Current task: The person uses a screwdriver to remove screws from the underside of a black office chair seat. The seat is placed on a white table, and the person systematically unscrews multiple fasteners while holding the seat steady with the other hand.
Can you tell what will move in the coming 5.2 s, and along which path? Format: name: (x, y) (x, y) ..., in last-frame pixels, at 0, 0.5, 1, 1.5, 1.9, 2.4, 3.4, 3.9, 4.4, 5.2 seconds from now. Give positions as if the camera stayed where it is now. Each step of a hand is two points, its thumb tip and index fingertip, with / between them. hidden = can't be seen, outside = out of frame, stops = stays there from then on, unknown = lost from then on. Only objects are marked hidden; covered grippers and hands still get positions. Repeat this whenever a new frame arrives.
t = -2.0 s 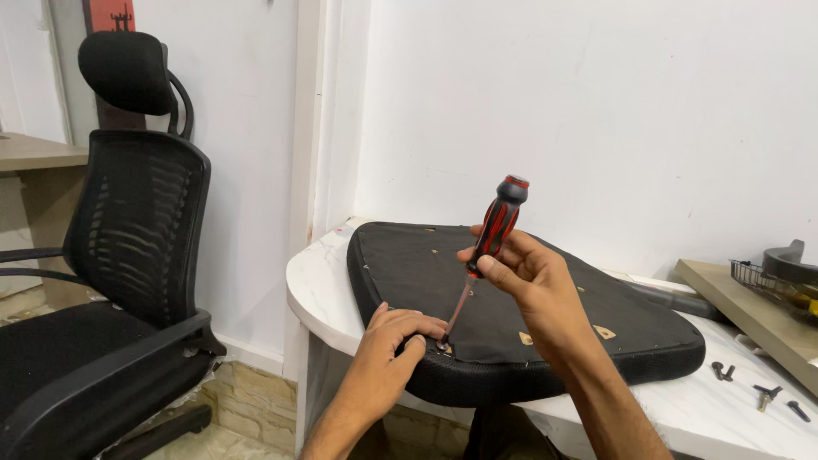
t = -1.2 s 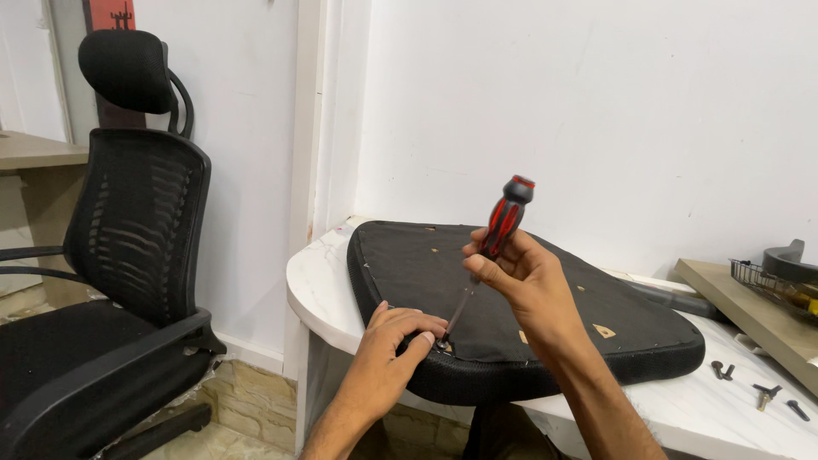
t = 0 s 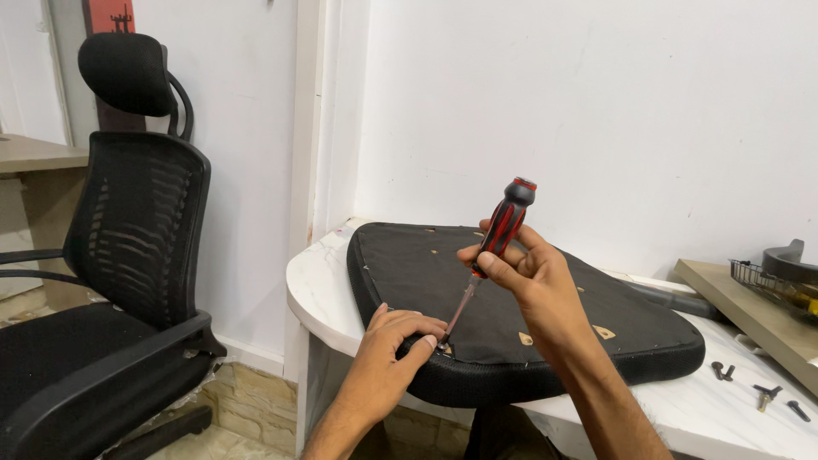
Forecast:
left hand: (431, 337)/(444, 340) (434, 337)/(444, 336) (435, 337)/(446, 337) (438, 341)/(442, 339) (445, 345)/(442, 339) (450, 355)/(445, 339) stops

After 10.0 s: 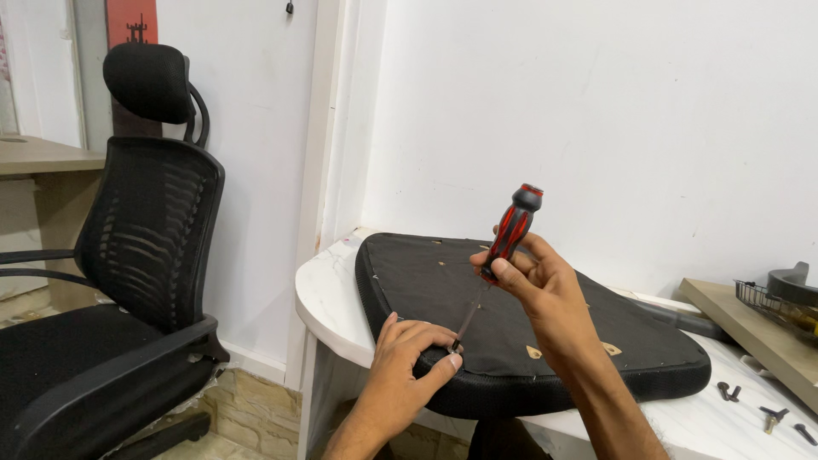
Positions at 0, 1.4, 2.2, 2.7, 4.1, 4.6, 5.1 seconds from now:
red and black screwdriver: (504, 248) (508, 249) (509, 248) (504, 247) (506, 248) (534, 264) (546, 279)
left hand: (457, 358)/(454, 354) (458, 358)/(453, 352) (467, 382)/(455, 353) (467, 381)/(455, 354) (456, 357)/(454, 354) stops
right hand: (493, 265)/(496, 236) (487, 272)/(490, 249) (489, 274)/(491, 249) (489, 269)/(489, 244) (494, 268)/(493, 242) (513, 279)/(510, 262) (525, 294)/(529, 270)

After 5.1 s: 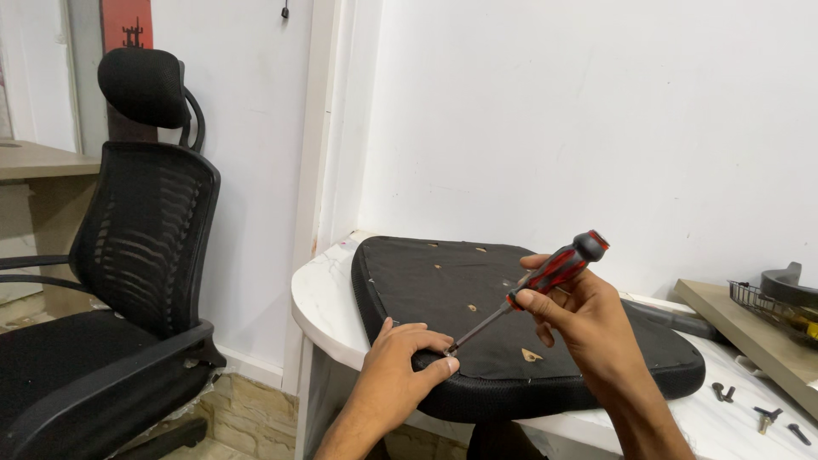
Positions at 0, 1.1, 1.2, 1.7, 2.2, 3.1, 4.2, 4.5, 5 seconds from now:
red and black screwdriver: (542, 280) (513, 258) (511, 258) (507, 256) (501, 253) (514, 262) (495, 270) (479, 259) (506, 267)
left hand: (456, 362)/(451, 358) (455, 365)/(450, 355) (455, 365)/(449, 358) (454, 364)/(449, 355) (456, 364)/(449, 353) (457, 364)/(455, 363) (439, 383)/(440, 377) (448, 383)/(446, 374) (445, 378)/(445, 362)
right hand: (521, 294)/(525, 271) (493, 281)/(500, 245) (495, 278)/(498, 248) (483, 274)/(494, 262) (487, 266)/(489, 246) (497, 270)/(497, 261) (474, 278)/(484, 278) (468, 269)/(474, 260) (484, 272)/(488, 257)

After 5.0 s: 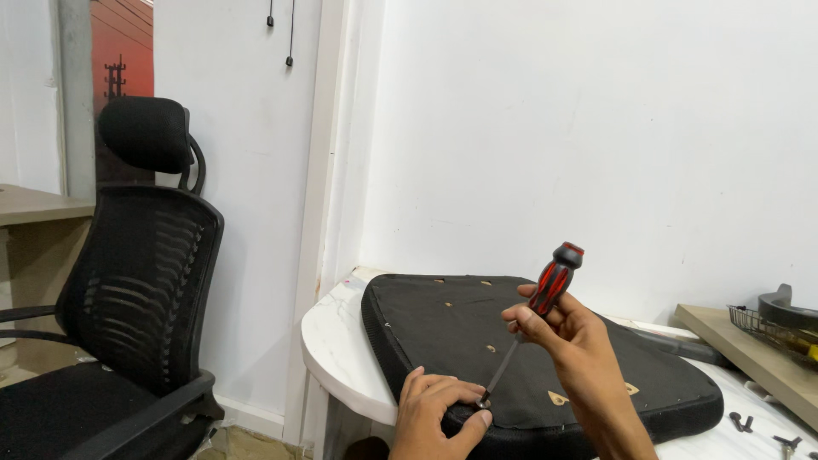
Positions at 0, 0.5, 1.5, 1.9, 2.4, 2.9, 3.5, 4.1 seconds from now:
red and black screwdriver: (541, 303) (536, 297) (532, 299) (542, 303) (593, 293) (595, 353) (647, 355) (690, 362)
black chair seat cushion: (527, 360) (527, 360) (527, 360) (527, 360) (527, 360) (527, 360) (513, 363) (509, 360)
small dark screw: (483, 401) (483, 401) (483, 401) (484, 395) (494, 365) (561, 368) hidden hidden
left hand: (483, 418)/(480, 400) (485, 413)/(479, 405) (484, 410)/(481, 401) (489, 410)/(482, 402) (506, 374)/(494, 373) (558, 375)/(559, 370) outside/(549, 418) (495, 455)/(528, 400)
right hand: (521, 310)/(520, 292) (518, 311)/(518, 294) (511, 313)/(514, 296) (515, 311)/(504, 304) (574, 300)/(559, 290) (567, 373)/(573, 369) (616, 360)/(627, 376) (667, 373)/(691, 392)

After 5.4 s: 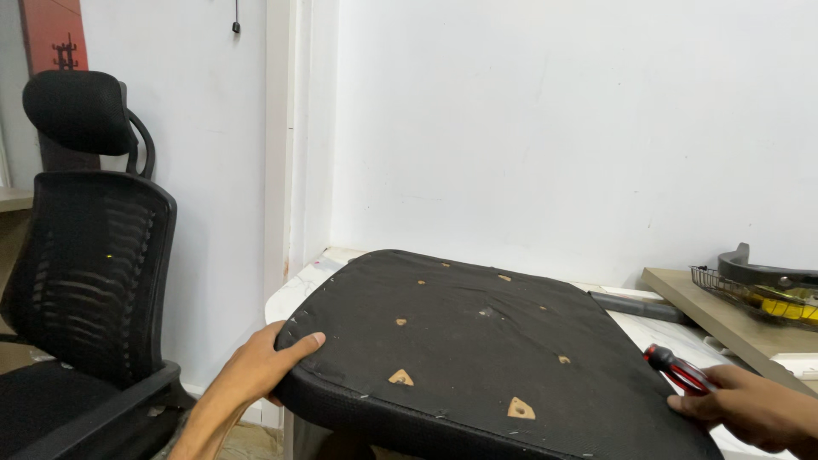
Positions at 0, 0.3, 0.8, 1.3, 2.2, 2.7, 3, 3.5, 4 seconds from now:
red and black screwdriver: (690, 381) (652, 416) (653, 363) (639, 350) (679, 367) (664, 409) (670, 397) (632, 365) (618, 367)
black chair seat cushion: (476, 350) (465, 349) (461, 346) (460, 345) (460, 341) (454, 343) (444, 343) (439, 340) (433, 344)
left hand: (321, 335)/(300, 348) (325, 310)/(289, 287) (387, 367)/(305, 377) (391, 371)/(314, 352) (347, 324)/(324, 327) (336, 302)/(321, 296) (454, 336)/(431, 318) (561, 374)/(536, 353) (537, 371)/(522, 355)
right hand: (674, 395)/(699, 397) (634, 434)/(658, 423) (622, 351)/(630, 369) (614, 349)/(628, 357) (662, 371)/(672, 380) (652, 423)/(663, 432) (650, 401)/(665, 418) (608, 359)/(624, 371) (586, 357)/(596, 370)

